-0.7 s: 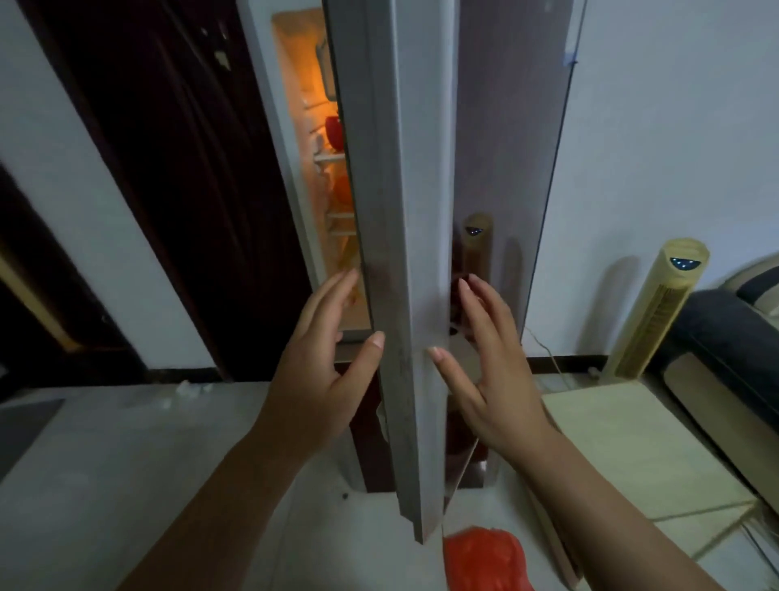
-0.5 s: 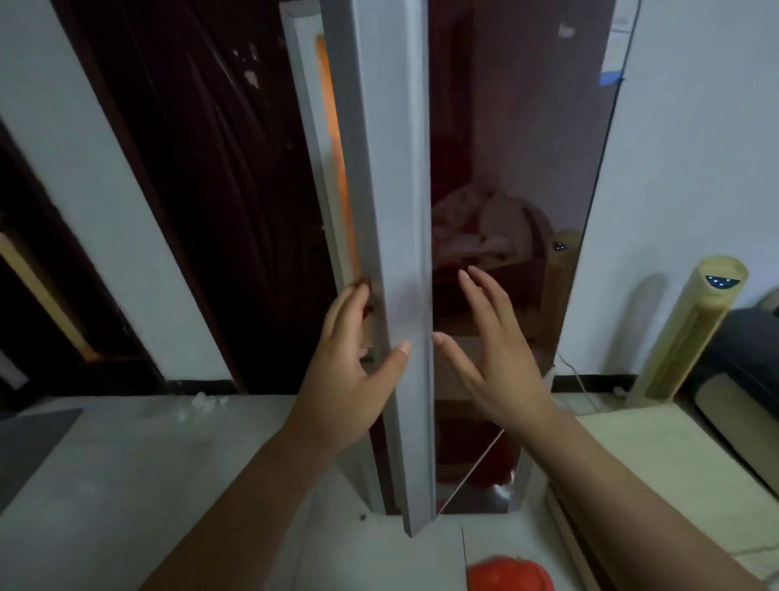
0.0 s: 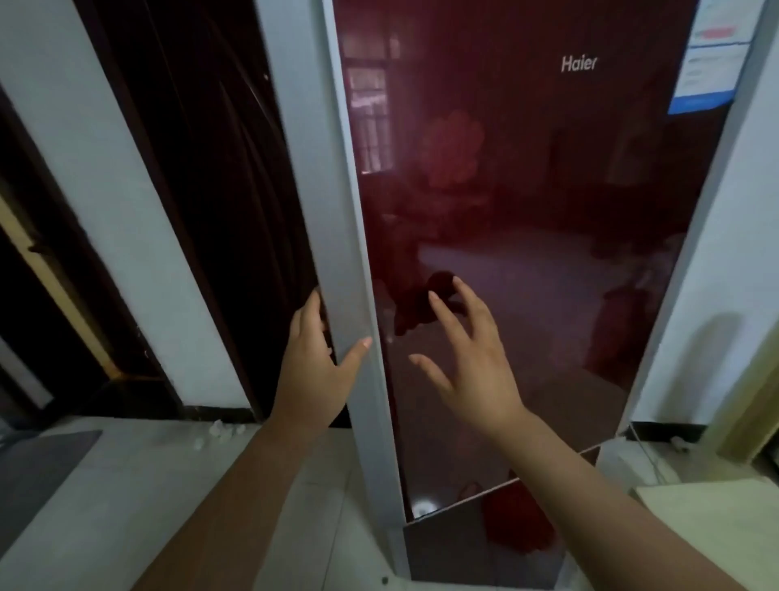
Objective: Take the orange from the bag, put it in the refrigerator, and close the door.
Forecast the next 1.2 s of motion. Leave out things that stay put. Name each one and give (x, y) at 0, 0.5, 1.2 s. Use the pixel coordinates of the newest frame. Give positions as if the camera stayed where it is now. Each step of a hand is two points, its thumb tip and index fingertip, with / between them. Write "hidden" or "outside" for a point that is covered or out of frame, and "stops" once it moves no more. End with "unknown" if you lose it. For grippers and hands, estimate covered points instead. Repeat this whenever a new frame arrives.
dark red refrigerator door: (505, 238) (494, 196) (492, 196)
left hand: (365, 336)/(320, 282) (413, 295)/(399, 246) (406, 293)/(405, 245)
right hand: (414, 352)/(434, 292) (453, 307)/(467, 255) (446, 302)/(457, 253)

